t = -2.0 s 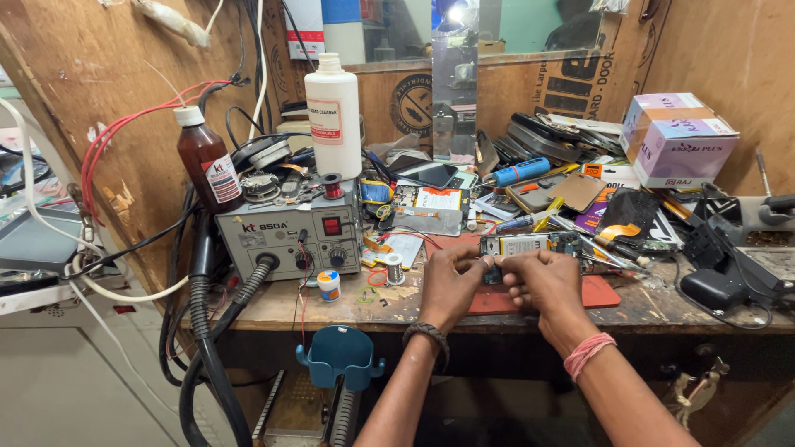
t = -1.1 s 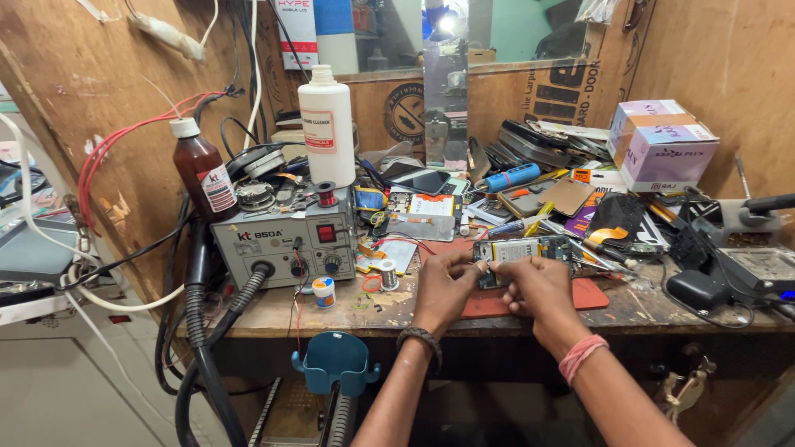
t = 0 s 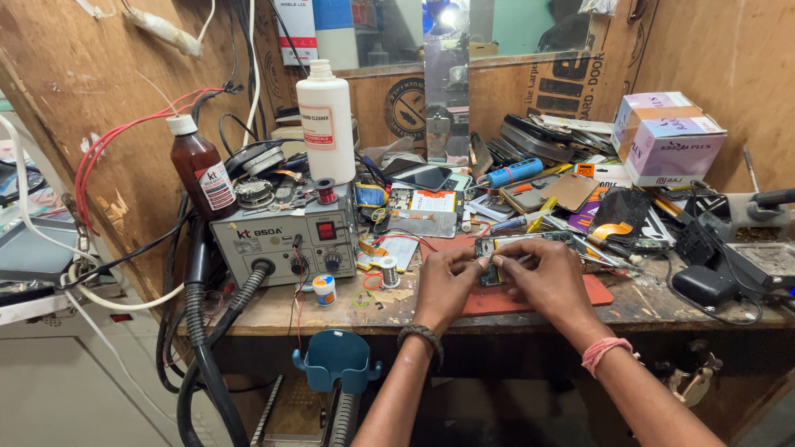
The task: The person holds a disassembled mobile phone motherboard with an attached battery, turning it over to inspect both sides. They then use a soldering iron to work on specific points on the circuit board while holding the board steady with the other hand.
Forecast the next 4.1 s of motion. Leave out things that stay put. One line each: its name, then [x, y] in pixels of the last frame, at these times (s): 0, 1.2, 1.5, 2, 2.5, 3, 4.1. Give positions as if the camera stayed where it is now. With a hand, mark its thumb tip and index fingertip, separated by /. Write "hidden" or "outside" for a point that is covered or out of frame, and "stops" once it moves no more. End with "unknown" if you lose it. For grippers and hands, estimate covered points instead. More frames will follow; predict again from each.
right hand: [498, 260]/[499, 255] [495, 265]/[504, 265] [498, 263]/[508, 266] [497, 265]/[507, 268] [496, 264]/[507, 268] [510, 260]/[515, 256] [495, 267]/[498, 234]

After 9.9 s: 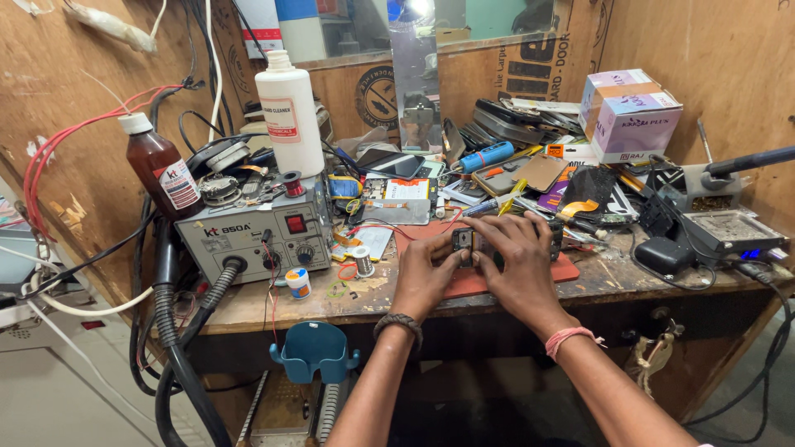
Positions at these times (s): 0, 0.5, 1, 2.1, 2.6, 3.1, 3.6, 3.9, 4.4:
disassembled phone with battery: [507, 242] [505, 241] [505, 240] [508, 240] [488, 190] [485, 241] stops
left hand: [466, 253]/[460, 233] [464, 250]/[458, 239] [464, 252]/[459, 236] [458, 254]/[459, 233] [454, 236]/[441, 208] [467, 245]/[460, 221] [473, 246]/[471, 218] stops
right hand: [474, 258]/[465, 217] [473, 257]/[464, 217] [469, 249]/[463, 223] [472, 258]/[472, 223] [482, 190]/[491, 170] [480, 251]/[484, 234] [481, 248]/[486, 231] [480, 245]/[483, 228] [479, 248]/[476, 230]

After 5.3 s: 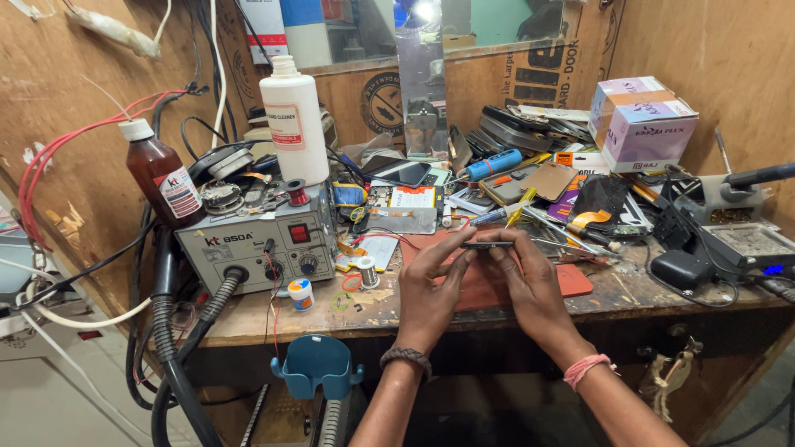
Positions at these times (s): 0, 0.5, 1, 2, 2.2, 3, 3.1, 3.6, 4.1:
disassembled phone with battery: [488, 245] [489, 244] [490, 247] [492, 252] [494, 253] [495, 253] [491, 255] [468, 207] [510, 231]
left hand: [475, 254]/[472, 224] [469, 255]/[469, 233] [470, 258]/[470, 235] [476, 262]/[476, 243] [477, 262]/[477, 242] [475, 264]/[473, 246] [474, 272]/[474, 248] [437, 224]/[437, 218] [477, 245]/[486, 250]
right hand: [493, 250]/[485, 239] [488, 257]/[485, 239] [490, 253]/[489, 241] [490, 259]/[490, 245] [492, 258]/[492, 245] [487, 259]/[488, 248] [485, 259]/[487, 243] [502, 237]/[493, 263] [514, 236]/[500, 250]

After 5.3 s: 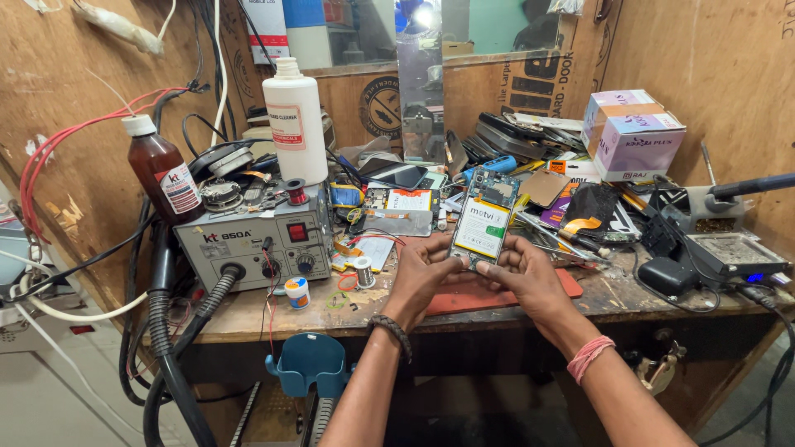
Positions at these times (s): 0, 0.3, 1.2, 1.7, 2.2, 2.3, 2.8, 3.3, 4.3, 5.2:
right hand: [482, 267]/[486, 247] [482, 264]/[487, 245] [481, 263]/[485, 253] [487, 260]/[484, 249] [500, 261]/[485, 245] [494, 269]/[484, 245] [490, 272]/[480, 246] [489, 269]/[479, 248] [483, 271]/[479, 243] [480, 275]/[477, 244]

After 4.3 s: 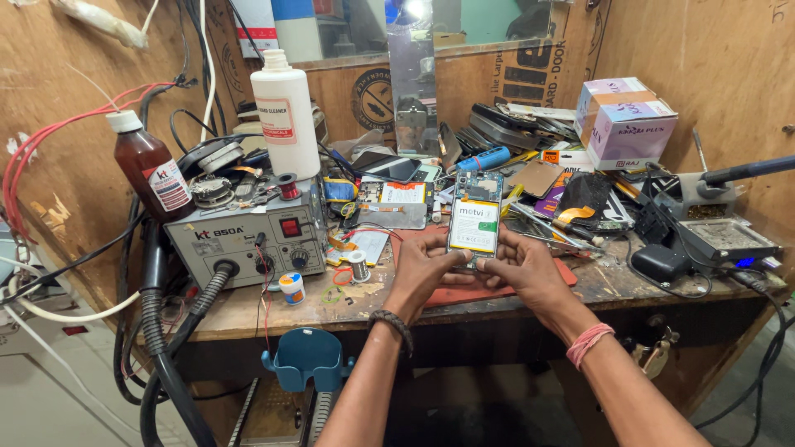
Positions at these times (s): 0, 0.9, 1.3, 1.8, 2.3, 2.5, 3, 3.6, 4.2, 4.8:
disassembled phone with battery: [476, 220] [473, 222] [474, 222] [478, 224] [513, 218] [488, 233] [457, 258] [455, 262] [454, 266] [448, 265]
left hand: [466, 254]/[466, 244] [465, 253]/[464, 245] [464, 254]/[469, 241] [466, 259]/[470, 244] [394, 227]/[402, 213] [395, 228]/[400, 214] [415, 235]/[416, 227] [430, 249]/[442, 235] [428, 247]/[438, 232] [454, 261]/[469, 251]
right hand: [479, 263]/[474, 235] [476, 267]/[472, 236] [481, 263]/[474, 236] [478, 259]/[480, 247] [524, 242]/[517, 229] [508, 250]/[494, 229] [490, 249]/[484, 238] [489, 258]/[496, 255] [494, 263]/[507, 240] [523, 228]/[530, 232]

